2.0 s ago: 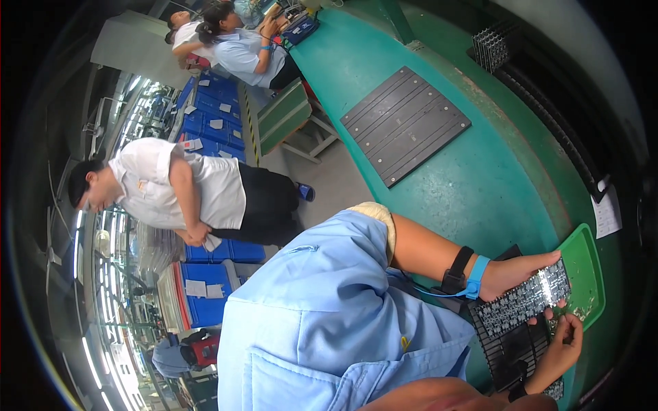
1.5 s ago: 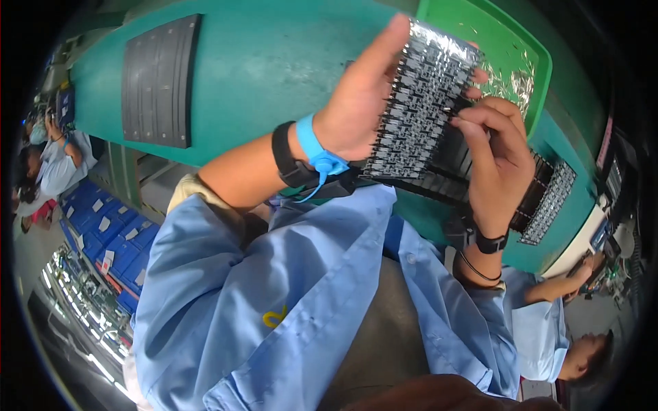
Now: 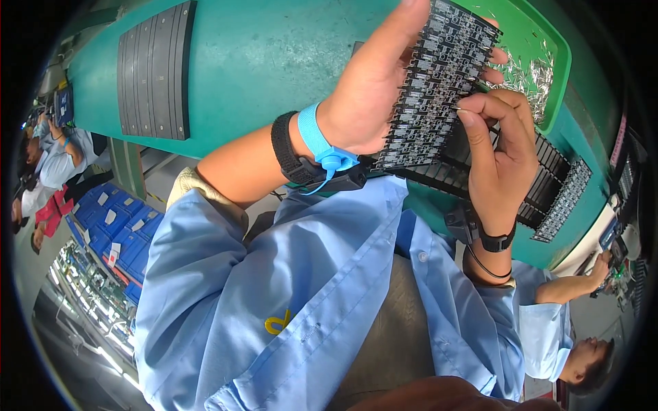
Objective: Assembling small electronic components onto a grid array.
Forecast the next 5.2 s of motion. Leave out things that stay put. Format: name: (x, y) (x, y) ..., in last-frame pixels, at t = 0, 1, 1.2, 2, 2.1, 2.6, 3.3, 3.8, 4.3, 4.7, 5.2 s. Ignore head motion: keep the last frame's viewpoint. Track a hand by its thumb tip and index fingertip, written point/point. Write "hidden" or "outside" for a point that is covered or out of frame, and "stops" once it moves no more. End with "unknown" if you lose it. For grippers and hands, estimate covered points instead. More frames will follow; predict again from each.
black circuit board panel: (437, 89) (442, 91) (443, 92) (444, 91) (443, 90) (423, 80) (424, 88) (409, 80) (435, 96) stops
left hand: outside/(484, 32) outside/(500, 12) outside/(504, 19) outside/(504, 15) outside/(504, 13) outside/(483, 30) outside/(481, 49) outside/(473, 40) outside/(500, 41) outside/(498, 52) outside/(497, 54)
right hand: (461, 112)/(466, 102) (463, 116)/(490, 105) (471, 111)/(498, 105) (465, 109)/(492, 105) (461, 111)/(490, 103) (508, 72)/(509, 55) (517, 74)/(514, 67) (460, 122)/(470, 99) (457, 135)/(485, 109) (457, 133)/(477, 114) (458, 131)/(471, 124)

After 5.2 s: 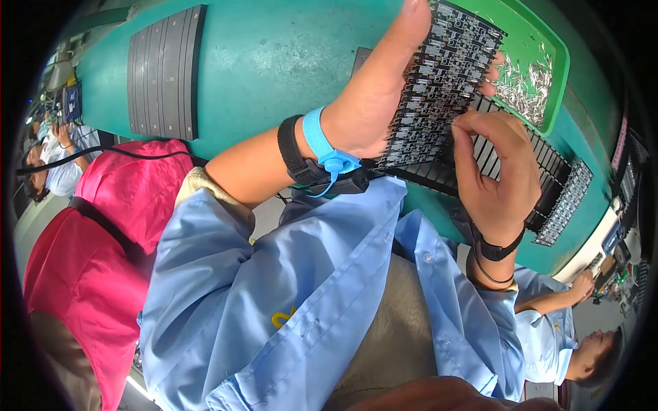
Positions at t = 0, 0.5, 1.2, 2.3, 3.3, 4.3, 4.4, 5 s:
black circuit board panel: (440, 86) (440, 84) (443, 85) (428, 74) (436, 69) (423, 76) stops
left hand: outside/(496, 45) outside/(496, 44) (385, 1)/(482, 49) outside/(487, 16) outside/(492, 14) outside/(471, 6) stops
right hand: (464, 126)/(475, 115) (462, 125)/(475, 110) (454, 127)/(490, 77) (516, 90)/(521, 70) (526, 106)/(525, 87) (464, 125)/(466, 111) (467, 122)/(469, 107) (470, 120)/(471, 109)

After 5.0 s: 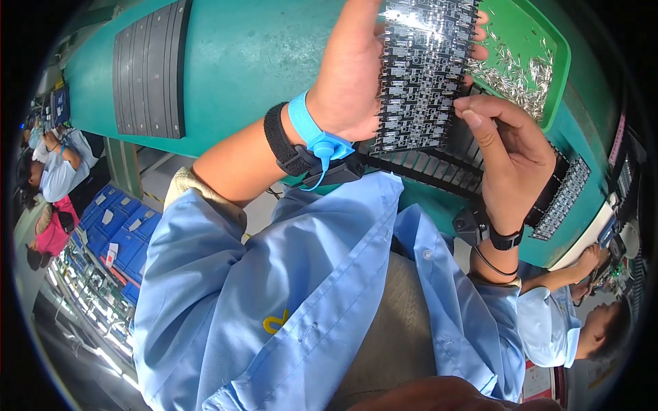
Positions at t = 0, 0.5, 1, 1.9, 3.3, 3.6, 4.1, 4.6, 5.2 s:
black circuit board panel: (424, 68) (424, 68) (420, 71) (416, 87) (419, 78) (419, 78) (424, 76) (424, 75) (421, 82)
small metal pin: (458, 111) (452, 109) (448, 110) (451, 107) (449, 103) (443, 107) (445, 109) (450, 112) (447, 116)
left hand: outside outside outside outside outside outside/(465, 1) outside/(469, 10) stops
right hand: (469, 114)/(470, 102) (456, 113)/(459, 100) (454, 116)/(458, 103) (453, 113)/(460, 100) (452, 113)/(463, 105) (449, 117)/(458, 106) (448, 118)/(458, 106) (454, 118)/(463, 107) (453, 122)/(462, 113)

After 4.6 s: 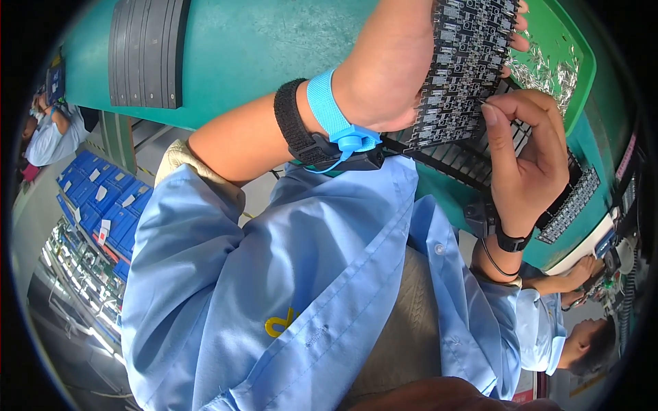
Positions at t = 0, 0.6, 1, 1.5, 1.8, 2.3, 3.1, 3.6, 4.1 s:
black circuit board panel: (467, 60) (467, 65) (479, 71) (471, 47) (481, 52) (481, 40) (454, 47) stops
left hand: outside/(520, 7) outside/(530, 5) outside/(550, 1) outside outside/(561, 17) outside/(555, 11) outside outside outside/(505, 11)
right hand: (485, 110)/(497, 100) (482, 114)/(495, 106) (491, 121)/(513, 113) (520, 61)/(520, 43) (514, 54)/(515, 38) (537, 64)/(537, 56) (470, 110)/(474, 97) stops

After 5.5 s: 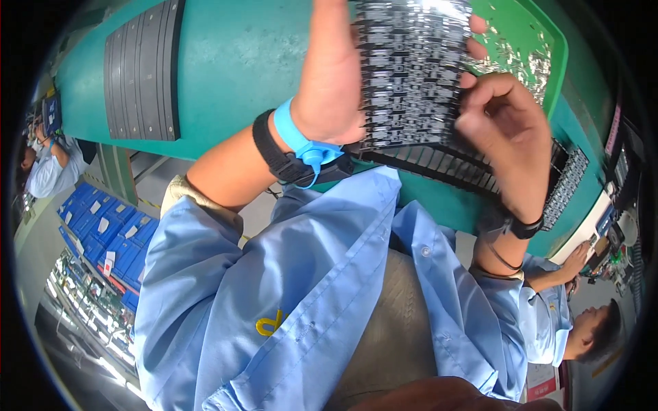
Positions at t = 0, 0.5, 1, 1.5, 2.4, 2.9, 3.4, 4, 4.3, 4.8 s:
black circuit board panel: (412, 64) (405, 50) (405, 49) (413, 56) (407, 63) (407, 65) (407, 64) (400, 65) stops
small metal pin: hidden hidden hidden (457, 113) (432, 119) (427, 120) (425, 119) (425, 121) (427, 120) (430, 118)
left hand: outside outside outside outside/(464, 2) outside/(460, 8) outside/(458, 9) outside/(453, 1) outside outside outside
right hand: (468, 105)/(477, 100) (480, 54)/(479, 44) (503, 55)/(501, 44) (473, 115)/(471, 100) (439, 123)/(444, 113) (434, 128)/(441, 116) (431, 127)/(441, 114) (434, 127)/(443, 119) (435, 126)/(444, 119) (440, 122)/(452, 117)

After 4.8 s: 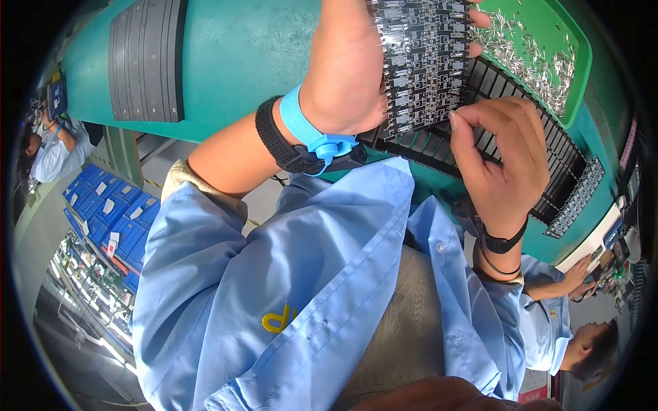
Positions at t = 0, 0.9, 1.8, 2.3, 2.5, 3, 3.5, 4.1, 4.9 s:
black circuit board panel: (424, 53) (436, 70) (486, 166) (496, 138) (492, 113) (470, 118) (455, 107) (455, 104) (470, 129)
left hand: outside outside outside/(500, 72) (524, 90)/(524, 131) (516, 77)/(524, 103) (483, 110)/(494, 87) (467, 101)/(476, 61) (466, 99)/(485, 39) (470, 135)/(502, 65)
right hand: (460, 116)/(475, 112) (456, 136)/(482, 108) (583, 160)/(566, 159) (562, 81)/(540, 78) (561, 83)/(546, 82) (537, 69)/(532, 68) (523, 64)/(534, 71) (542, 76)/(542, 75) (532, 119)/(569, 111)

